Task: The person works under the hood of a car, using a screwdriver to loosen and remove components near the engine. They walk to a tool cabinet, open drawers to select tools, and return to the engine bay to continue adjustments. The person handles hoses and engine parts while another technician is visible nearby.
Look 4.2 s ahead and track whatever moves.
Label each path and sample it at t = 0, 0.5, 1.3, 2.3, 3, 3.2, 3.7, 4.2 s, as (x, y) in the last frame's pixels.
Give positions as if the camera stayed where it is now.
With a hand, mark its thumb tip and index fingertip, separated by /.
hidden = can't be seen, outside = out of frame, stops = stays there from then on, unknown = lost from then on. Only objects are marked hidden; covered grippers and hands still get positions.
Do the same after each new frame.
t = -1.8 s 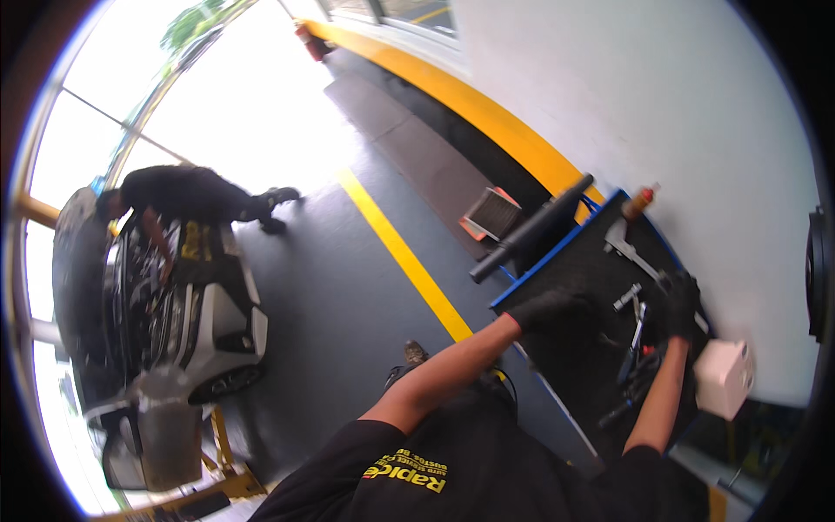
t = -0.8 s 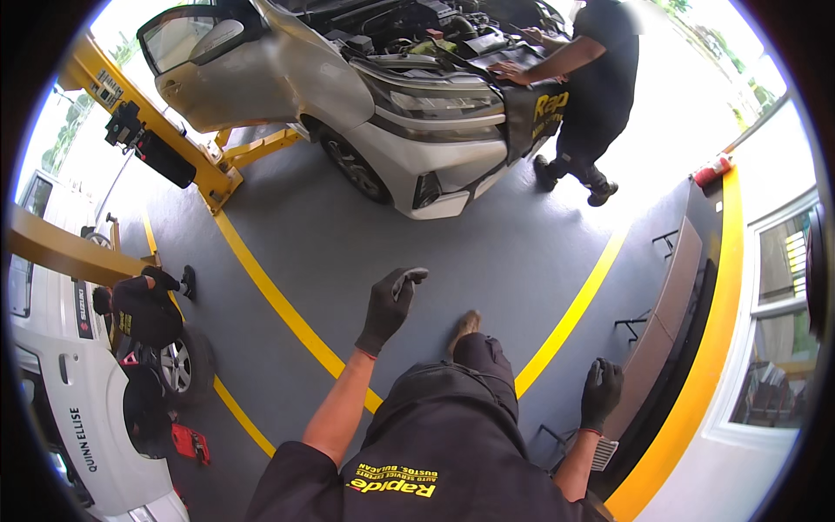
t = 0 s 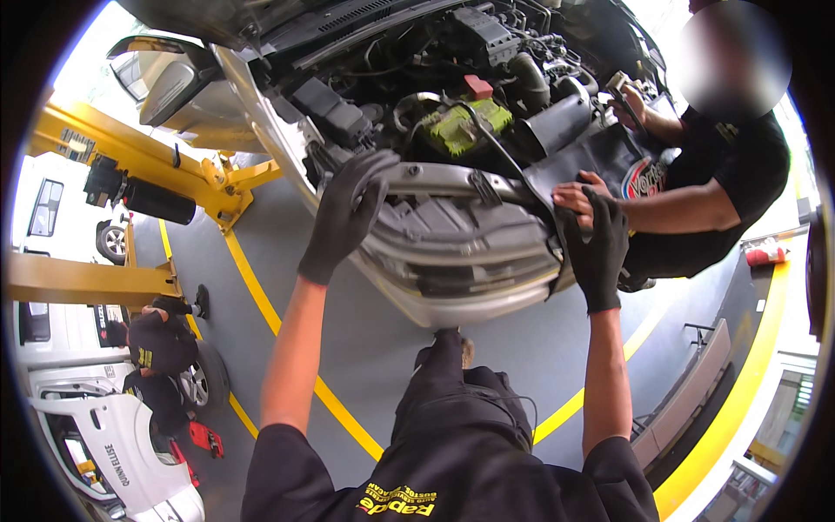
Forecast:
black air filter housing cover: (485, 35) (485, 35) (467, 27) (469, 21) (496, 27) (527, 33) (590, 110) (574, 120)
left hand: (382, 178)/(390, 156) (437, 46)/(416, 32) (404, 43)/(394, 37) (430, 50)/(424, 33) (429, 53)/(411, 34) (423, 56)/(404, 33) (388, 60)/(387, 39) (396, 74)/(404, 64)
right hand: (570, 215)/(586, 187) (487, 58)/(512, 32) (460, 36)/(486, 14) (462, 32)/(472, 3) (496, 30)/(501, 8) (551, 38)/(552, 12) (609, 127)/(615, 86) (610, 157)/(616, 100)

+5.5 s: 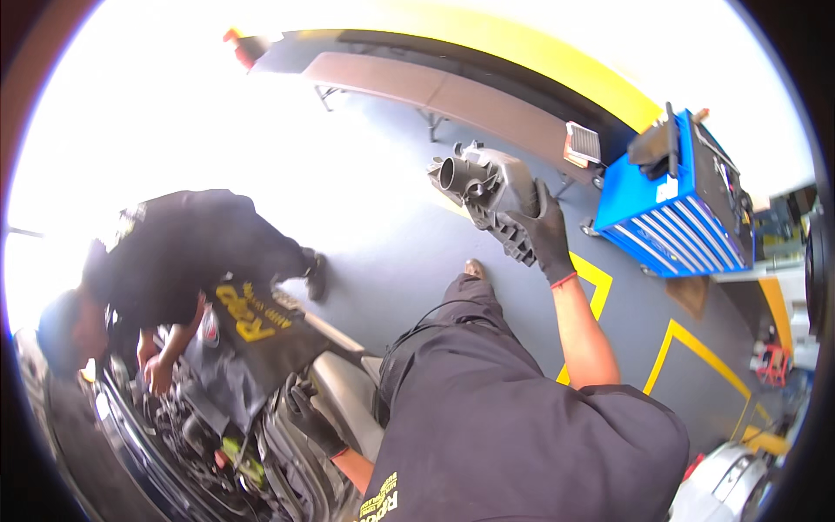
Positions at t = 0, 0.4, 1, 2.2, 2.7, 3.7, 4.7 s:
black air filter housing cover: (489, 193) (552, 165) (544, 128) (552, 123) (552, 123) (552, 123) hidden
ratchet wrench with blue handle: hidden hidden hidden (723, 175) (730, 166) (662, 153) (416, 370)
left hand: (294, 391)/(294, 379) (373, 332)/(374, 327) (407, 211)/(405, 216) (538, 59)/(536, 64) (595, 106)/(589, 109) (665, 168)/(655, 147) (439, 393)/(421, 399)
right hand: (504, 219)/(530, 183) (567, 177)/(559, 179) (544, 129)/(565, 134) (728, 179)/(729, 180) (730, 167)/(734, 168) (671, 163)/(665, 156) (403, 376)/(439, 361)

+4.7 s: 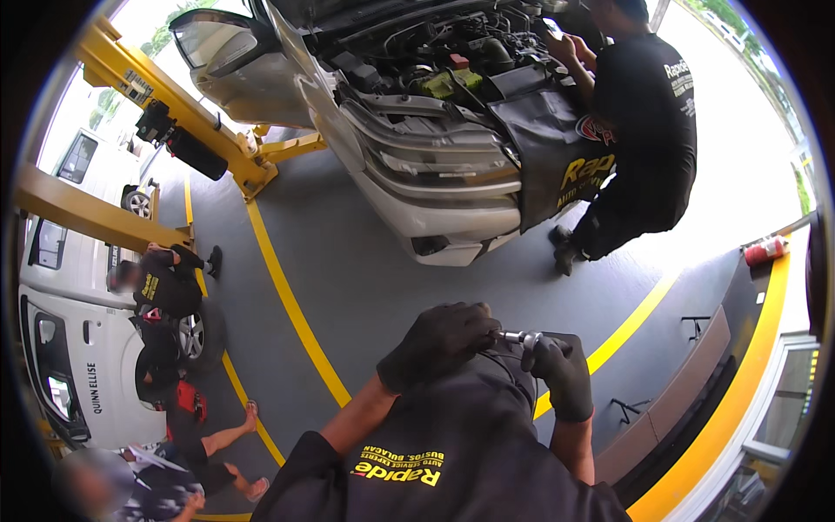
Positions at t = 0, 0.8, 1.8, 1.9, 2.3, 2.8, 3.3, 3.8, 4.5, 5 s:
ratchet wrench with blue handle: (519, 339) (421, 179) (489, 139) (506, 120) (472, 99) (496, 48) (508, 14) (511, 21) (496, 20) (500, 21)
left hand: (485, 348)/(491, 330) (362, 205)/(362, 200) (458, 135)/(462, 149) (491, 128)/(485, 142) (440, 89)/(443, 104) (460, 44)/(455, 46) (475, 25)/(467, 19) (467, 15)/(456, 7) (462, 26)/(455, 24) (485, 45)/(478, 45)
right hand: (537, 336)/(524, 368) (361, 139)/(327, 110) (520, 131)/(506, 115) (521, 104)/(506, 85) (496, 94)/(490, 84) (513, 48)/(508, 39) (518, 17)/(518, 15) (520, 23)/(521, 24) (508, 24)/(507, 20) (508, 23)/(509, 22)

